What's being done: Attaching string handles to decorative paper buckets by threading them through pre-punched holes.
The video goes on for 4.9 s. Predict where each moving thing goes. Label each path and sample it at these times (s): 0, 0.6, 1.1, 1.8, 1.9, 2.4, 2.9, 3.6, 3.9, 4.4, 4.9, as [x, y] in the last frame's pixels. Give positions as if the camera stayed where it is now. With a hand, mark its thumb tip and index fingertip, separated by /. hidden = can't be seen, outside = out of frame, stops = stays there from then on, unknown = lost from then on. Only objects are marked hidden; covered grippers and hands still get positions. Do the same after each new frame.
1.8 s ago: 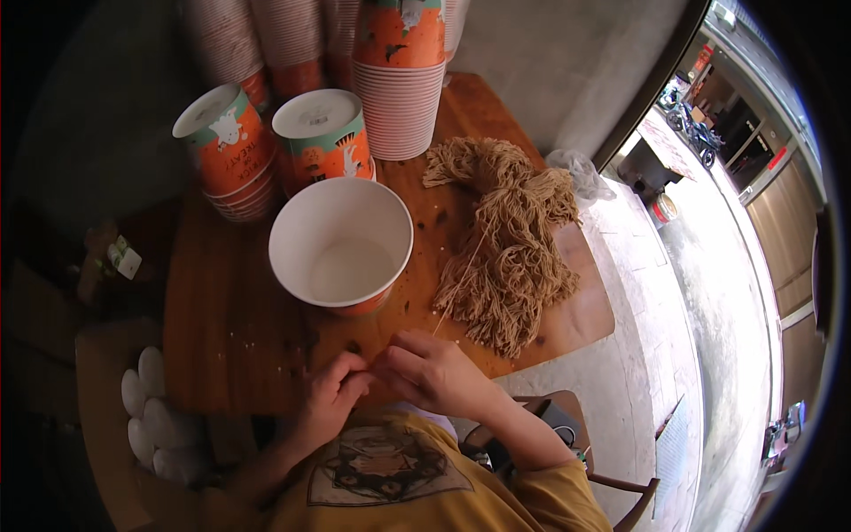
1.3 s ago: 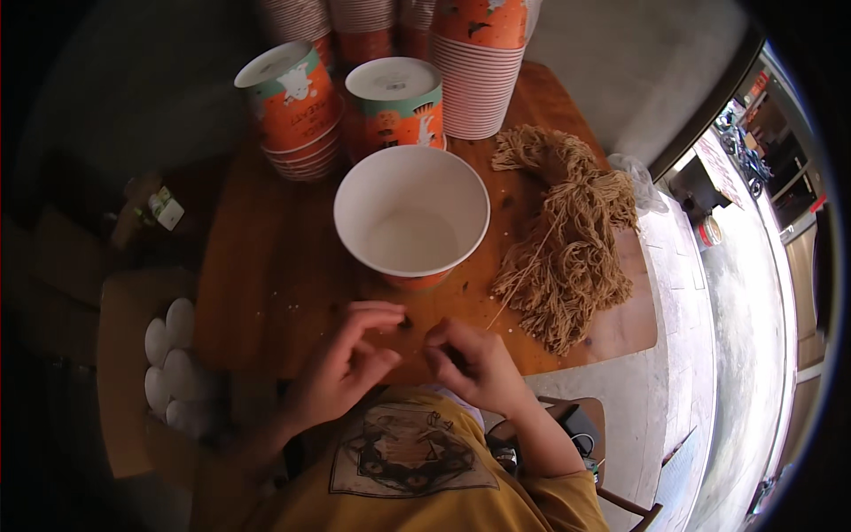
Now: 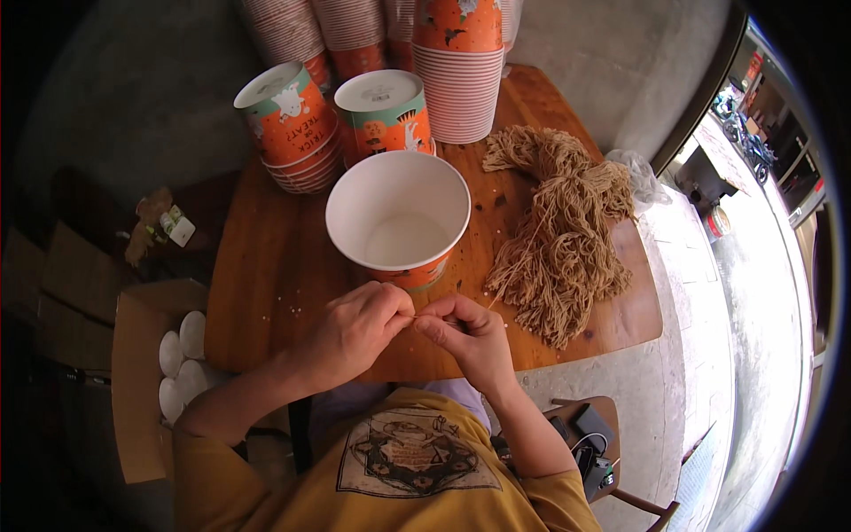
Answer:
orange paper bucket with white interior: [399, 217] [397, 218] [398, 216] [386, 218] [385, 215] [390, 209] [383, 221] [382, 225] [381, 225] [388, 225] [389, 222]
strand of tan twine: [489, 306] [496, 309] [493, 320] [489, 281] [443, 264] [438, 231] [484, 247] [460, 233] [461, 247] [449, 259] [453, 255]
left hand: [405, 320]/[397, 312] [400, 279]/[420, 256] [403, 276]/[422, 255] [421, 258]/[420, 258] [416, 245]/[414, 243] [422, 248]/[441, 226] [438, 256]/[441, 260] [448, 249]/[449, 261] [447, 247]/[451, 257] [440, 252]/[447, 244] [439, 256]/[453, 235]
right hand: [420, 322]/[419, 321] [431, 276]/[436, 277] [427, 276]/[436, 278] [426, 268]/[434, 270] [434, 270]/[443, 269] [431, 247]/[430, 249] [478, 222]/[474, 222] [476, 218]/[477, 217] [456, 272]/[465, 261] [447, 277]/[453, 269] [454, 269]/[464, 256]

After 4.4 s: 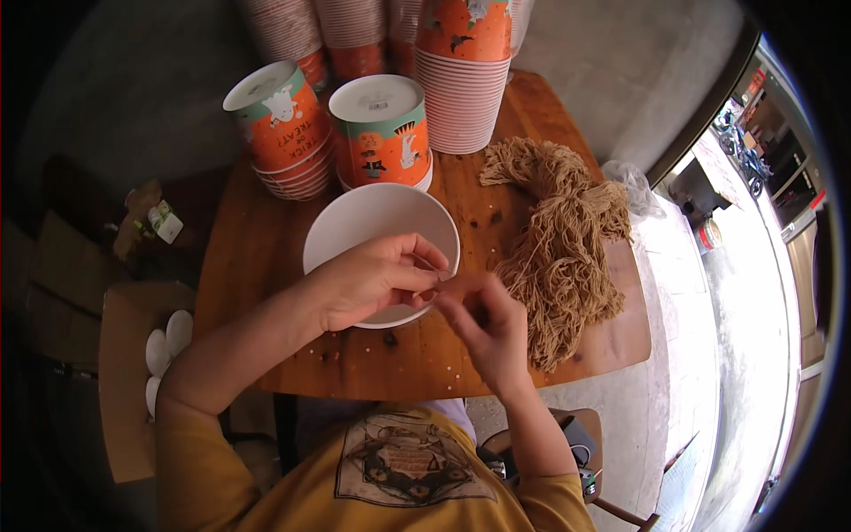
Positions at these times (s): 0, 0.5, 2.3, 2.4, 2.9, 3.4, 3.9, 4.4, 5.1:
strand of tan twine: [443, 283] [447, 281] [468, 293] [469, 293] [455, 288] [456, 294] [457, 296] [465, 307] [450, 305]
left hand: [434, 277]/[442, 268] [433, 281]/[448, 262] [435, 291]/[448, 256] [435, 291]/[450, 254] [446, 289]/[455, 253] [442, 296]/[452, 265] [445, 296]/[454, 266] [435, 304]/[444, 282] [433, 296]/[440, 290]
right hand: [440, 302]/[447, 293] [447, 294]/[458, 281] [451, 295]/[454, 292] [453, 293]/[456, 291] [470, 304]/[470, 291] [467, 294]/[459, 298] [457, 306]/[466, 297] [454, 306]/[459, 300] [457, 314]/[462, 313]

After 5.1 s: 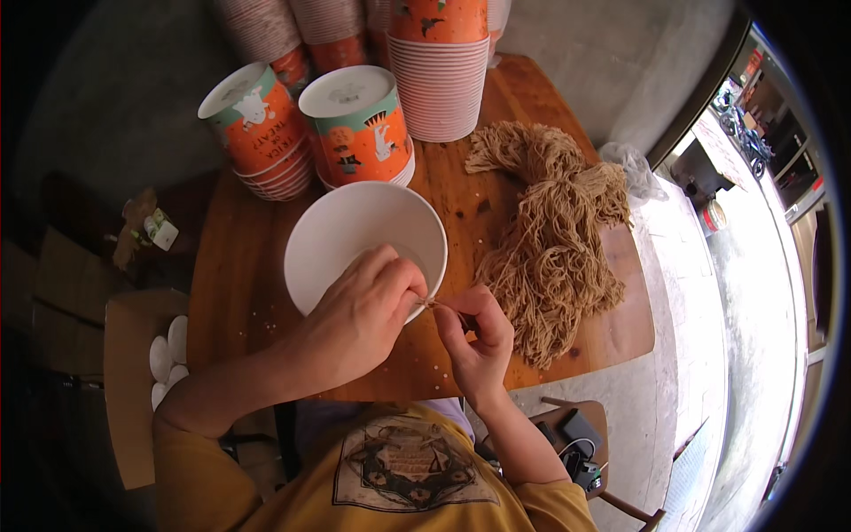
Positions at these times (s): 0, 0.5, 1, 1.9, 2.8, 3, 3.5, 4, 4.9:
strand of tan twine: [429, 303] [434, 307] [433, 307] [427, 298] [364, 273] [367, 270] [365, 294] [358, 279] [356, 276]
left hand: [409, 295]/[416, 288] [412, 290]/[415, 290] [417, 292]/[417, 289] [411, 291]/[406, 278] [355, 298]/[350, 293] [361, 292]/[354, 288] [354, 302]/[348, 297] [358, 302]/[346, 296] [352, 300]/[349, 286]
right hand: [440, 312]/[444, 311] [441, 324]/[449, 308] [430, 313]/[443, 304] [427, 335]/[438, 320] [376, 264]/[385, 257] [378, 260]/[389, 252] [390, 305]/[381, 290] [375, 302]/[373, 287] [379, 272]/[371, 262]

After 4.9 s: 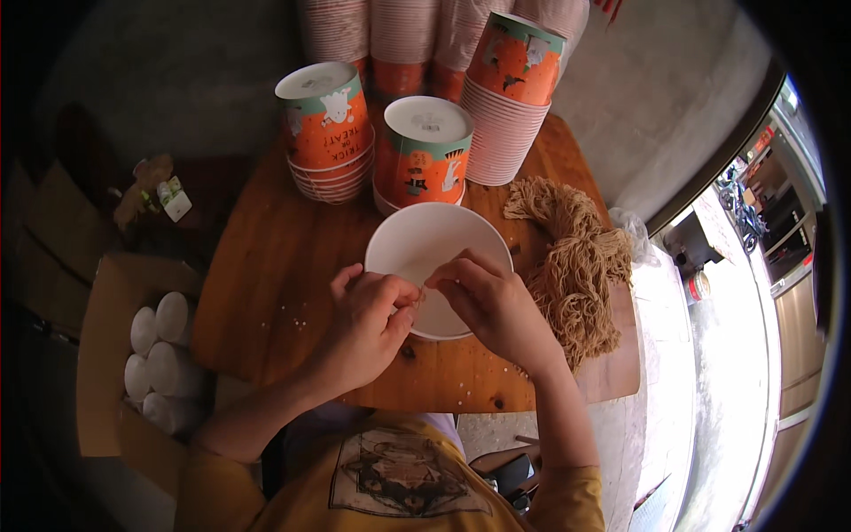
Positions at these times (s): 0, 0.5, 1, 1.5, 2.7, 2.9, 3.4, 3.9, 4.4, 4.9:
orange paper bucket with white interior: [439, 270] [440, 277] [435, 277] [436, 280] [459, 313] [454, 312] [478, 316] [445, 291] [450, 292] [452, 289]
strand of tan twine: [423, 291] [418, 292] [418, 291] [419, 296] [498, 255] [493, 312] [510, 290] [482, 283] [479, 276] [479, 271]
left hand: [411, 313]/[413, 299] [402, 313]/[398, 309] [388, 337]/[405, 322] [385, 342]/[415, 335] [469, 321]/[472, 320] [450, 314]/[445, 322] [489, 311]/[492, 300] [438, 335]/[434, 321] [441, 336]/[441, 322] [443, 335]/[447, 308]
right hand: [447, 291]/[443, 282] [451, 287]/[444, 276] [446, 280]/[444, 277] [435, 289]/[439, 295] [560, 244]/[538, 222] [549, 257]/[531, 246] [489, 327]/[490, 311] [466, 338]/[464, 334] [451, 342]/[460, 340] [449, 330]/[459, 334]

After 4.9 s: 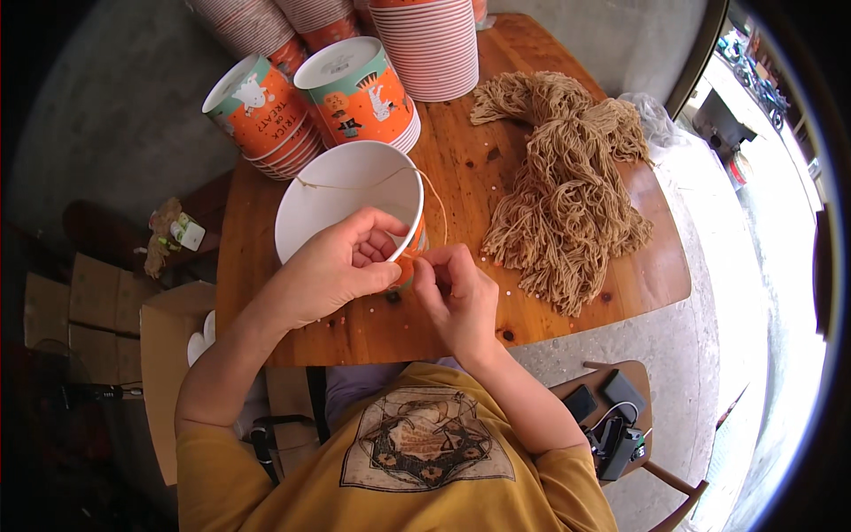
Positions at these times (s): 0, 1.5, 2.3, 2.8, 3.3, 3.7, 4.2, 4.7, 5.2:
orange paper bucket with white interior: [352, 214] [334, 223] [339, 215] stops
strand of tan twine: [431, 188] [424, 186] [410, 178] [441, 217] [440, 192] [444, 205] [445, 193] [456, 223] [456, 237]
left hand: [399, 269]/[404, 238] [374, 227]/[370, 223] [404, 228]/[414, 226] [437, 225]/[442, 225] [450, 234]/[453, 246] [444, 229]/[442, 245] [446, 228]/[441, 249] [451, 228]/[442, 250] [446, 242]/[457, 238]
right hand: [417, 262]/[430, 263] [434, 236]/[433, 223] [429, 200]/[416, 206] [457, 234]/[454, 221] [468, 204]/[463, 197] [464, 241]/[469, 230] [463, 239]/[474, 227] [454, 267]/[464, 260] [458, 264]/[459, 255]

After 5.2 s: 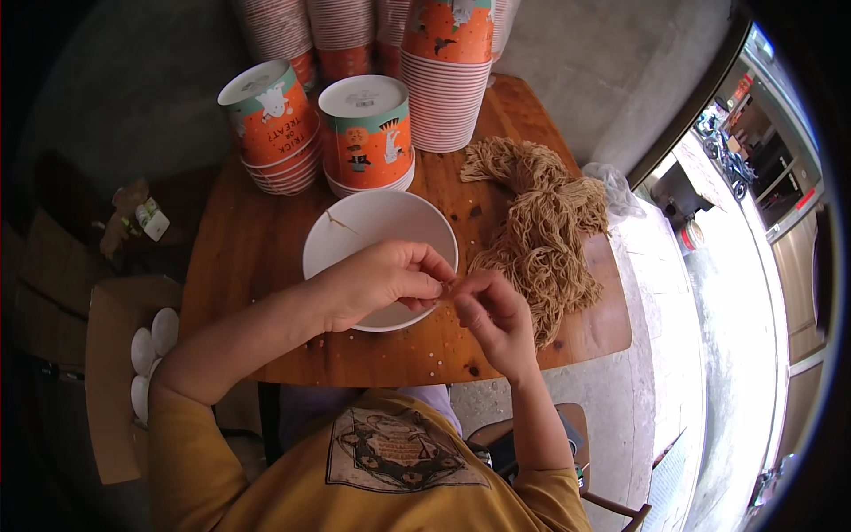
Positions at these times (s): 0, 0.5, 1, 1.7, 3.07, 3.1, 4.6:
strand of tan twine: [451, 282] [450, 279] [455, 267] [425, 292] [444, 279] stops
left hand: [444, 286]/[450, 283] [447, 283]/[450, 281] [453, 283]/[454, 290] [448, 270]/[450, 277] [432, 284]/[442, 265] [431, 283]/[441, 265] [436, 285]/[441, 231]
right hand: [450, 304]/[451, 298] [463, 286]/[459, 275] [468, 270]/[464, 262] [439, 303]/[447, 292] [448, 289]/[458, 286] [448, 289]/[459, 287] [451, 283]/[454, 282]

